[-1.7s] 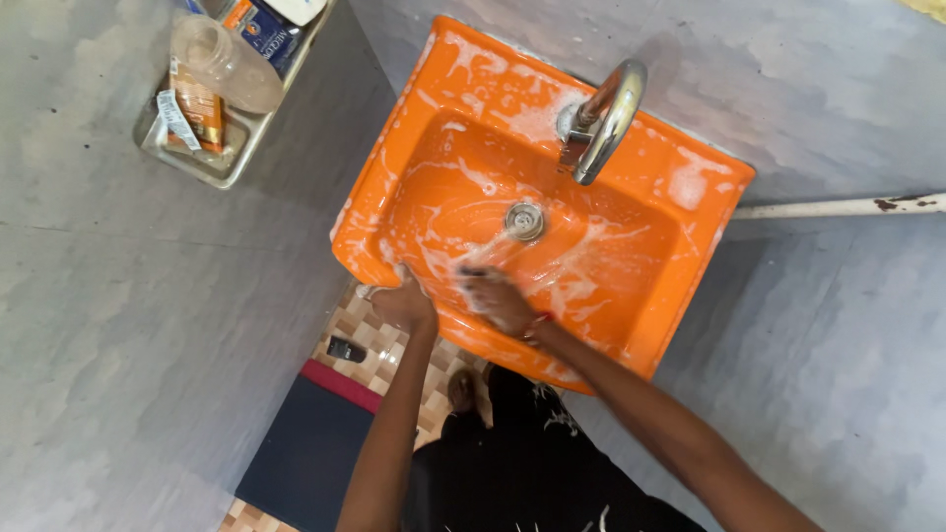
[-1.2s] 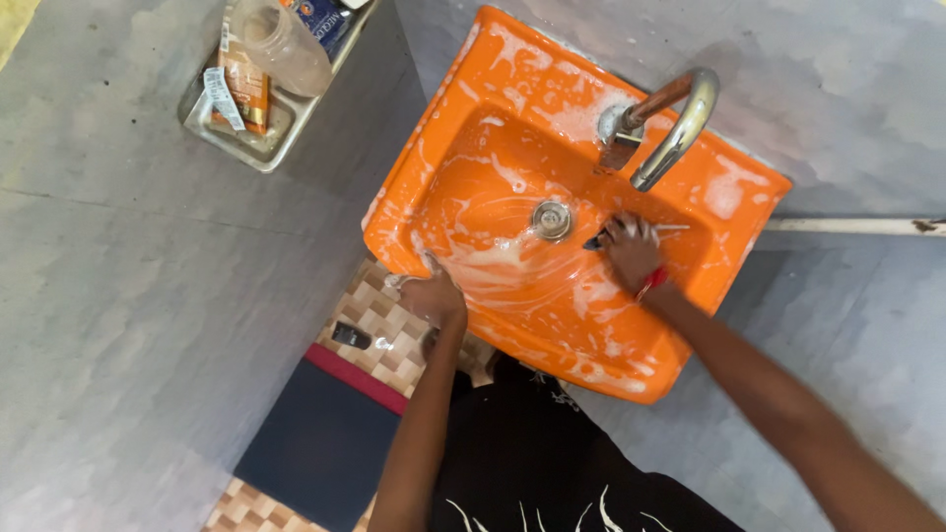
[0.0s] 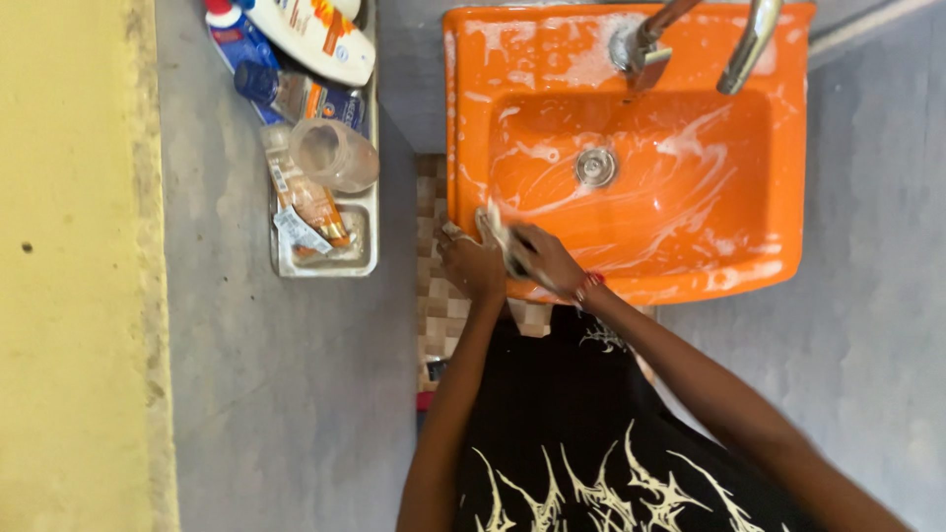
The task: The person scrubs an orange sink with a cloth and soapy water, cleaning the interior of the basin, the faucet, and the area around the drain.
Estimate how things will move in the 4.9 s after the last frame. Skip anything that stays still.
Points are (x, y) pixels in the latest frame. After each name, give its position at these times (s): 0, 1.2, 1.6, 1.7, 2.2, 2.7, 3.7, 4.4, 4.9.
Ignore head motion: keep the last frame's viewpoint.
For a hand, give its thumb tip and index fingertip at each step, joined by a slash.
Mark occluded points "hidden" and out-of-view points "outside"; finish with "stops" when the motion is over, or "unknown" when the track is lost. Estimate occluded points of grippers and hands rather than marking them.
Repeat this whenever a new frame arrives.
dark blue scrubbing cloth: (511, 248) (714, 252) (504, 260) (544, 272) (732, 204) (669, 195) (614, 189) (647, 136) (583, 157)
left hand: (481, 212)/(445, 217) (466, 229)/(453, 204) (468, 234)/(463, 203) (461, 234)/(460, 203) (569, 239)/(554, 242) (636, 237)/(615, 242) (590, 243)/(560, 236) (520, 217)/(470, 225) (512, 213)/(465, 224)
right hand: (506, 246)/(507, 230) (691, 253)/(706, 243) (489, 279)/(495, 256) (530, 298)/(532, 276) (721, 225)/(722, 207) (664, 216)/(666, 187) (623, 213)/(611, 203) (627, 146)/(630, 130) (577, 157)/(574, 156)

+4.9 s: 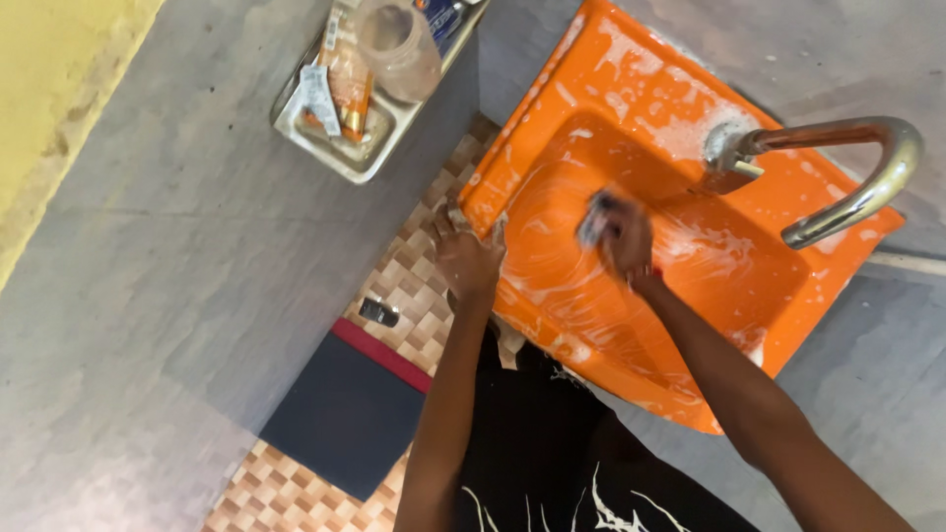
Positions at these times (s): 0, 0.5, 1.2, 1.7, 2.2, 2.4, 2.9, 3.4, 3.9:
dark blue scrubbing cloth: (597, 219) (580, 186) (529, 208) (575, 355) (479, 295) (470, 289) (665, 411) (488, 292) (511, 165)
left hand: (497, 222)/(448, 202) (474, 215)/(451, 213) (465, 213)/(451, 209) (488, 228)/(438, 205) (463, 246)/(428, 207) (460, 252)/(423, 209) (479, 258)/(439, 206) (442, 208)/(443, 201) (469, 228)/(465, 207)
right hand: (592, 215)/(590, 212) (573, 199)/(575, 192) (527, 212)/(539, 192) (558, 372)/(563, 344) (459, 314)/(493, 251) (460, 315)/(484, 263) (652, 443)/(642, 379) (470, 307)/(504, 256) (508, 137)/(554, 161)

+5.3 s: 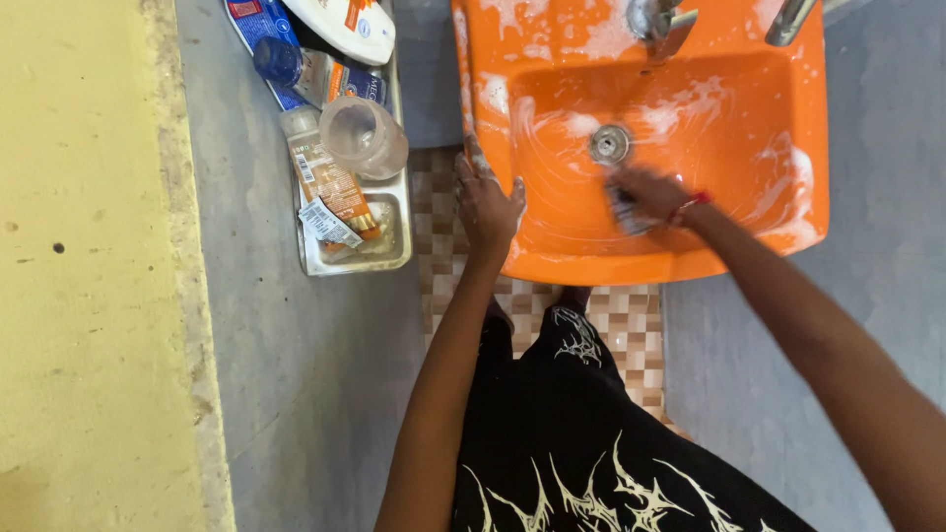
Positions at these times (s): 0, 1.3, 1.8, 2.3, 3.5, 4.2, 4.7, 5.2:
dark blue scrubbing cloth: (627, 205) (550, 263) (694, 125) (638, 202) (623, 123) (689, 94) (526, 135) (555, 141)
left hand: (519, 179)/(466, 135) (514, 163)/(462, 149) (521, 186)/(464, 189) (524, 188)/(470, 200) (512, 184)/(469, 205) (505, 183)/(462, 202) (489, 125)/(452, 144) (486, 120)/(446, 136)
right hand: (630, 209)/(612, 177) (551, 267)/(544, 250) (673, 157)/(669, 132) (651, 210)/(625, 200) (601, 140)/(607, 123) (664, 98)/(670, 97) (561, 128)/(546, 136) (537, 155)/(551, 133)

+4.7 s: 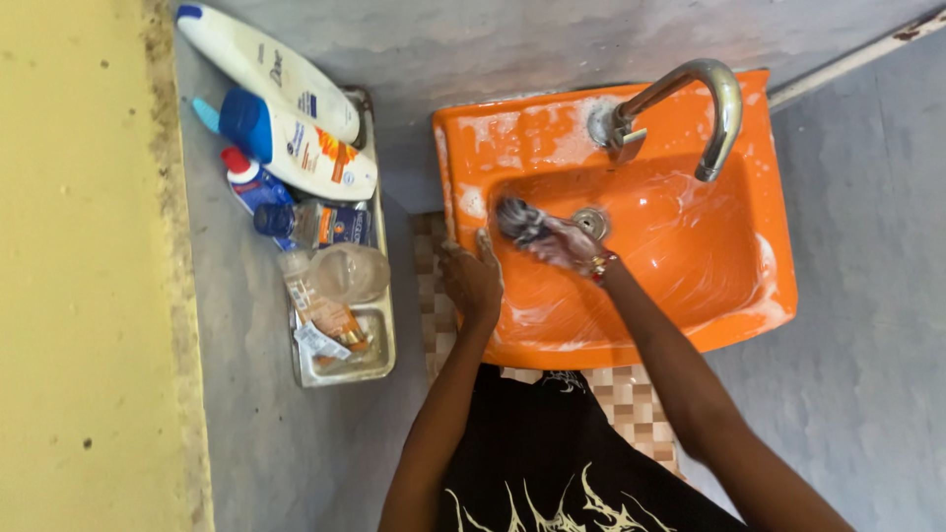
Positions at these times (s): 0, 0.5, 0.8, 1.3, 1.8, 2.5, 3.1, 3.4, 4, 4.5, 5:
dark blue scrubbing cloth: (519, 222) (547, 224) (602, 221) (508, 243) (533, 259) (564, 265) (648, 270) (633, 306) (652, 337) (516, 335) (634, 330)
left hand: (482, 232)/(451, 246) (479, 230)/(445, 242) (479, 232)/(444, 242) (481, 231)/(446, 243) (477, 232)/(441, 241) (497, 295)/(445, 299) (486, 287)/(455, 298) (498, 275)/(445, 277) (499, 286)/(451, 279) (491, 306)/(459, 307) (495, 318)/(491, 337)
right hand: (550, 214)/(537, 221) (530, 237)/(542, 218) (610, 222)/(614, 206) (516, 259)/(513, 241) (532, 255)/(535, 245) (546, 287)/(538, 270) (649, 278)/(644, 264) (636, 318)/(618, 293) (648, 367)/(630, 319) (515, 362)/(506, 313) (633, 359)/(618, 321)

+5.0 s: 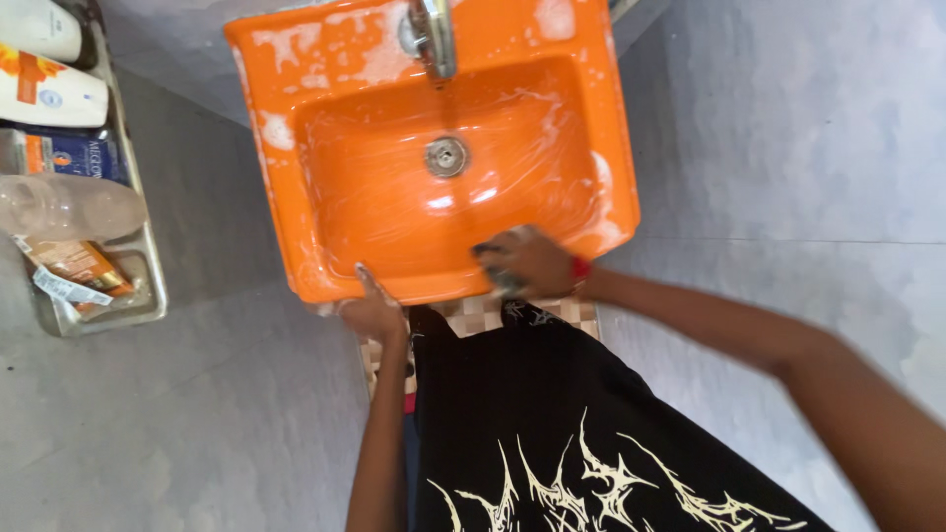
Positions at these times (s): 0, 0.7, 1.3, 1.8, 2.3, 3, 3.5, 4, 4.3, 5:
dark blue scrubbing cloth: (500, 266) (556, 194) (511, 203) (439, 199) (424, 135) (421, 251) (410, 272) (400, 235) (500, 201) (543, 197)
left hand: (362, 265)/(370, 286) (549, 252)/(551, 272) (482, 199)/(486, 213) (436, 159)/(466, 167) (387, 115)/(386, 117) (351, 179)/(315, 155) (362, 193)/(347, 201) (356, 179)/(341, 196) (347, 173)/(320, 176) (364, 192)/(316, 177)
right hand: (501, 296)/(482, 257) (551, 212)/(552, 185) (506, 200)/(496, 198) (412, 195)/(416, 171) (405, 52)/(412, 84) (429, 223)/(431, 217) (425, 255)/(416, 237) (410, 235)/(413, 217) (487, 215)/(505, 204) (507, 215)/(531, 188)

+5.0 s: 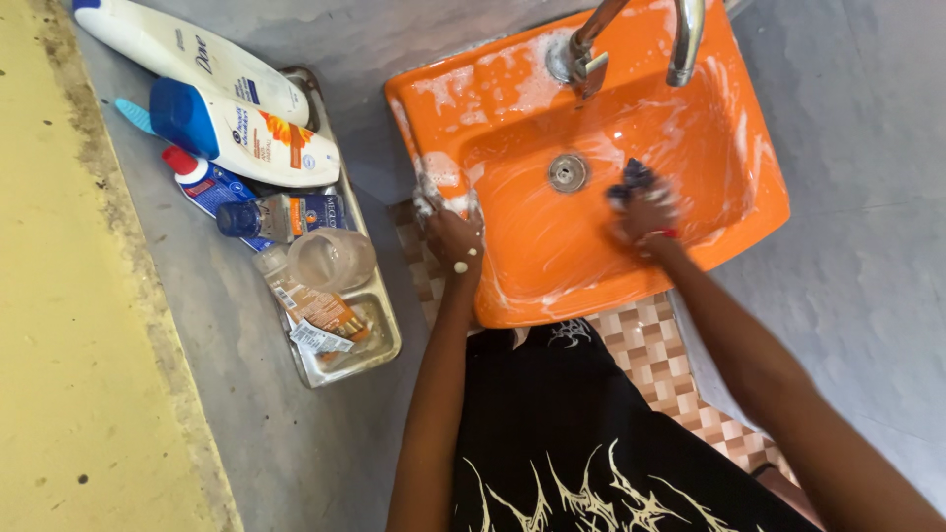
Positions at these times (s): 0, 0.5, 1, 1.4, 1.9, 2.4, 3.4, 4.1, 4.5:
dark blue scrubbing cloth: (633, 186) (538, 258) (596, 212) (564, 232) (597, 225) (595, 226) (609, 218) (595, 194) (645, 135)
left hand: (473, 204)/(422, 196) (492, 200)/(485, 184) (536, 222)/(526, 211) (533, 212)/(573, 192) (562, 203)/(587, 180) (534, 209)/(552, 191) (560, 186)/(593, 174) (567, 174)/(588, 167) (518, 187)/(509, 187)
right hand: (599, 208)/(616, 179) (542, 270)/(536, 246) (607, 198)/(617, 184) (594, 237)/(582, 222) (600, 236)/(605, 224) (614, 250)/(607, 232) (625, 220)/(614, 201) (602, 200)/(595, 177) (629, 110)/(637, 108)

